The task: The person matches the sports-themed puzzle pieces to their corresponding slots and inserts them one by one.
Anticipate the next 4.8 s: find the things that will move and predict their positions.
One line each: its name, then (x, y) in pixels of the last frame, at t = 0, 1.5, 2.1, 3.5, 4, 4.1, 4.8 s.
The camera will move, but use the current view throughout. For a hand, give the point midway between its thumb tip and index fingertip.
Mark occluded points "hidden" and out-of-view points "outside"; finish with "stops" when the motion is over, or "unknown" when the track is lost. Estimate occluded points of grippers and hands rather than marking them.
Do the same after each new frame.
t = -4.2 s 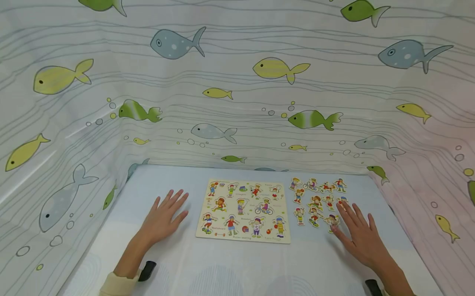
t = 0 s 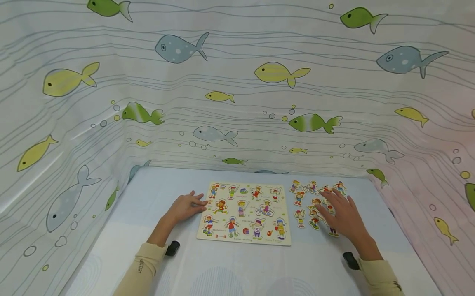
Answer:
blond golfer puzzle piece: (295, 187) (295, 187) (295, 186) (294, 185) (286, 183) (283, 183) (268, 187)
right hand: (316, 201) (297, 188) (291, 187) (290, 187) (282, 185) (280, 184) (265, 189)

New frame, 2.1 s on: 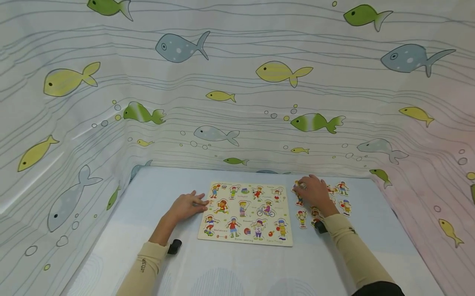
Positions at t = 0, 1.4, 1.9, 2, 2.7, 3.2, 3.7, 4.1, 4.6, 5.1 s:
blond golfer puzzle piece: (297, 186) (295, 186) (288, 183) (285, 183) (270, 188) (262, 191) (257, 194) (252, 198) (246, 203) (244, 206)
right hand: (293, 187) (291, 187) (284, 185) (282, 185) (266, 189) (258, 193) (252, 196) (247, 200) (242, 204) (239, 206)

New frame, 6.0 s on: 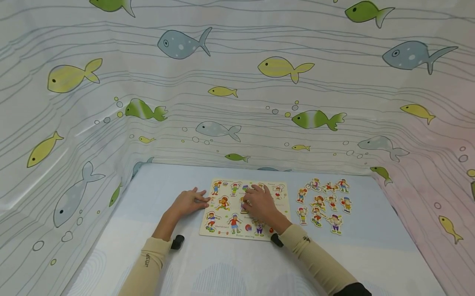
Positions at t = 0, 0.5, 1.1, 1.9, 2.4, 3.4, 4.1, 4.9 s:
right hand: (239, 205) (239, 206) (238, 205) (242, 202) (251, 198) (267, 192) (279, 191) (291, 188)

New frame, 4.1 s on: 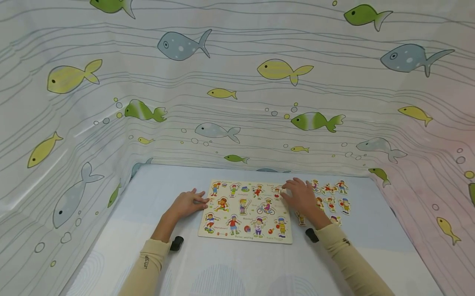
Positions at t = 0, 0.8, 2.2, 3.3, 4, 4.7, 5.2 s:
cyclist puzzle piece: (315, 186) (315, 186) (315, 186) (312, 187) (311, 187) (306, 187) (302, 187)
right hand: (278, 192) (291, 189) (305, 185) (309, 187) (309, 186) (303, 186) (299, 187)

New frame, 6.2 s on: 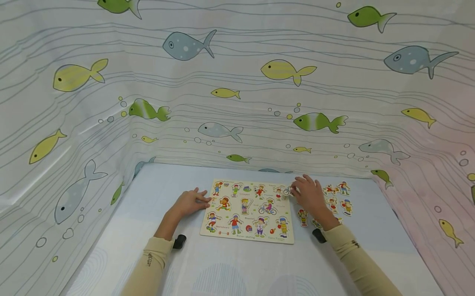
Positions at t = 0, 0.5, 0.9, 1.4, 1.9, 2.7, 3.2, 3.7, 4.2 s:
cyclist puzzle piece: (291, 191) (284, 194) (279, 195) (275, 199) (271, 203) (268, 207) stops
right hand: (288, 191) (281, 195) (276, 196) (272, 200) (268, 203) (265, 207) stops

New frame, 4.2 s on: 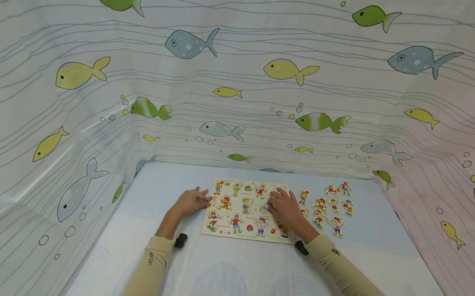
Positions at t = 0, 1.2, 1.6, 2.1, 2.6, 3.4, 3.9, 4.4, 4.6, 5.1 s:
right hand: (264, 208) (276, 201) (282, 200) (289, 200) (295, 198) (299, 198) (300, 197) (298, 197) (297, 196) (292, 193)

